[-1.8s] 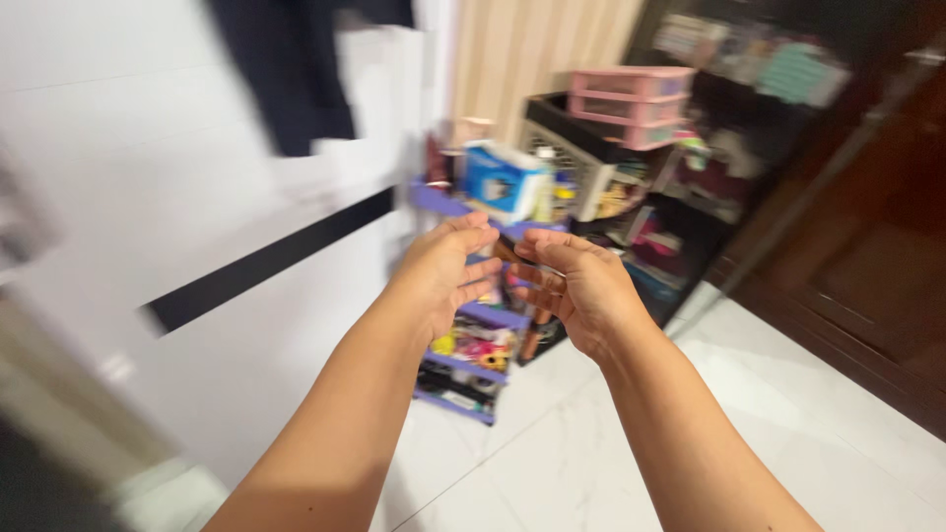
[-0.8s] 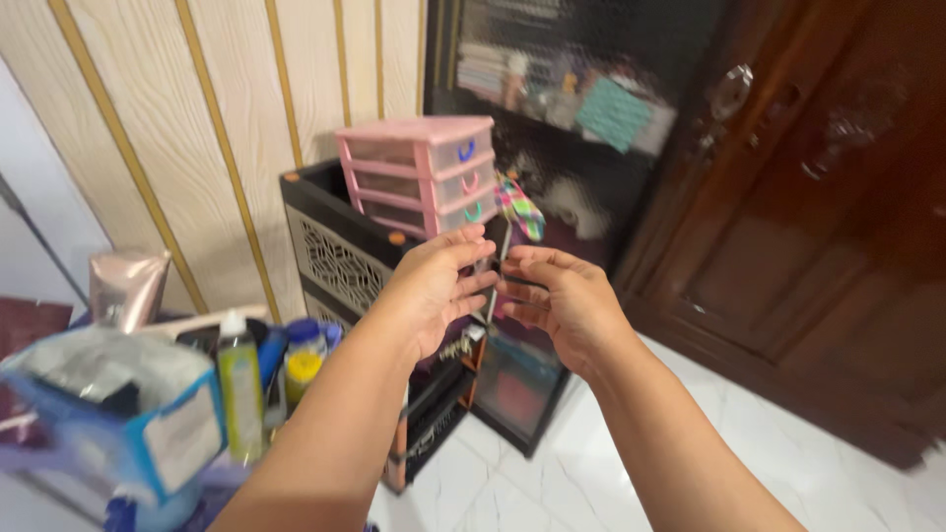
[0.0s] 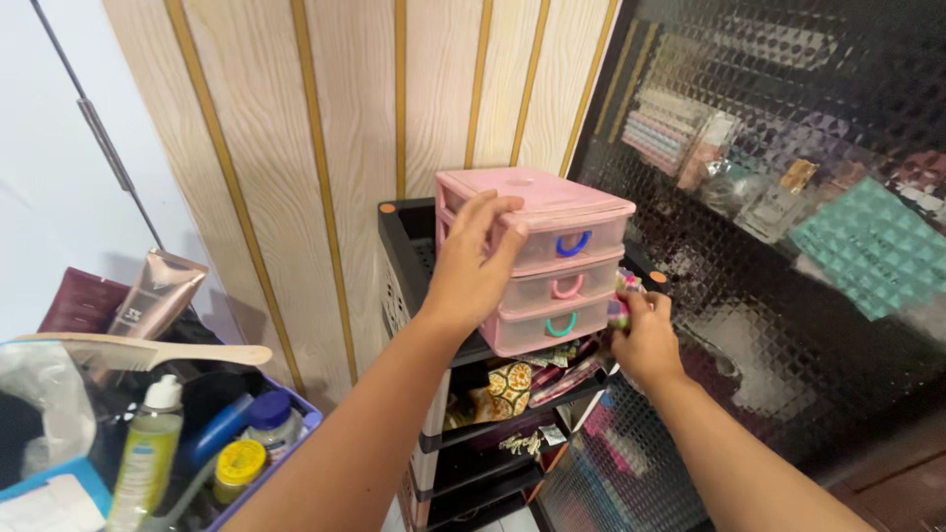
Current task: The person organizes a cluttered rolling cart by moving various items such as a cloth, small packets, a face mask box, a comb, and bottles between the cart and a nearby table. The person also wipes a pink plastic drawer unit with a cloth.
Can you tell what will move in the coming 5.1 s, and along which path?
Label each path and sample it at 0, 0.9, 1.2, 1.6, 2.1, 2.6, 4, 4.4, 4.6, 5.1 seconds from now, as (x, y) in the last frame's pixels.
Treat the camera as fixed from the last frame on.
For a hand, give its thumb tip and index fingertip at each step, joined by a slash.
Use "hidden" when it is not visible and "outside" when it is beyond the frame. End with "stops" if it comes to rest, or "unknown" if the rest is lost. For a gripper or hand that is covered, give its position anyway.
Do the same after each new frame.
pink plastic drawer unit: (535, 259) (524, 259) (514, 253) (517, 245) (523, 255) (507, 241) (533, 254) (522, 224) (487, 228) (440, 236)
multicolored plaid cloth: (625, 296) (632, 314) (563, 359) (535, 358) (537, 382) (584, 296) (585, 318) (595, 306) (568, 321) (554, 318)
left hand: (521, 230)/(516, 205) (492, 240)/(494, 221) (498, 248)/(478, 212) (500, 249)/(482, 213) (508, 257)/(485, 216) (509, 255)/(484, 215) (544, 214)/(506, 198) (549, 184)/(521, 189) (503, 195)/(481, 201) (433, 214)/(388, 193)
right hand: (614, 324)/(625, 288) (556, 261)/(600, 240) (531, 331)/(535, 313) (529, 305)/(538, 298) (555, 320)/(569, 305) (579, 258)/(604, 237) (643, 222)/(625, 211) (672, 215)/(648, 195) (637, 223)/(616, 198) (612, 194)/(594, 212)

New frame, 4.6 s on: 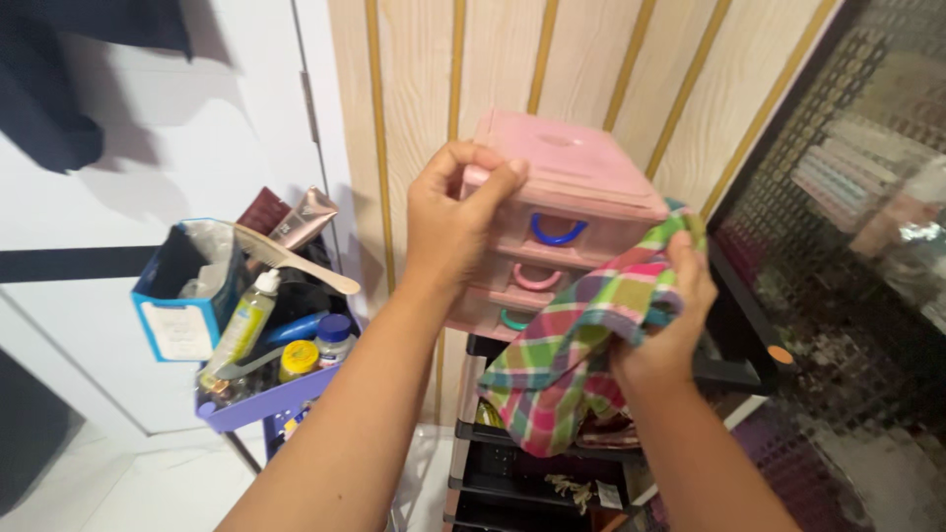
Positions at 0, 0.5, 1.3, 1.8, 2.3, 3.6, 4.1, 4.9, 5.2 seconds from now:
pink plastic drawer unit: (554, 225) (506, 223) (509, 276) (523, 247) (522, 251) (603, 265) (622, 272) (637, 273) (628, 259)
multicolored plaid cloth: (588, 337) (580, 332) (561, 233) (526, 144) (531, 160) (686, 343) (691, 350) (689, 353) (699, 349)
left hand: (520, 173)/(498, 176) (451, 181)/(430, 158) (437, 151)/(457, 186) (417, 150)/(443, 188) (417, 154)/(439, 184) (534, 177)/(519, 218) (554, 182)/(552, 211) (711, 261)/(705, 234) (703, 260)/(700, 229)
right hand: (685, 241)/(670, 207) (670, 203)/(650, 223) (493, 194)/(486, 149) (456, 159)/(450, 124) (465, 171)/(447, 144) (765, 254)/(710, 227) (748, 283)/(729, 260) (725, 239)/(719, 220) (699, 262)/(682, 241)

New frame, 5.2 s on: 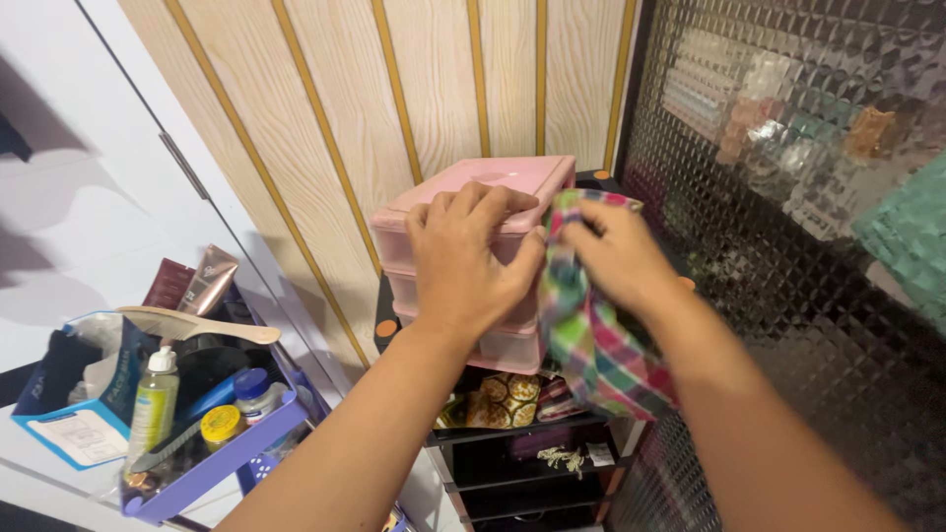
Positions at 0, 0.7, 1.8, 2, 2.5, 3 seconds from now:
multicolored plaid cloth: (599, 310) (571, 329) (577, 365) (570, 374) (528, 289) (591, 250)
left hand: (539, 236)/(528, 208) (546, 236)/(531, 212) (549, 240)/(533, 215) (551, 237)/(536, 212) (427, 203)/(416, 215) (455, 208)/(435, 223)
right hand: (573, 229)/(558, 212) (588, 212)/(569, 223) (571, 277)/(571, 274) (579, 323)/(573, 325) (532, 204)/(538, 171) (543, 247)/(574, 196)

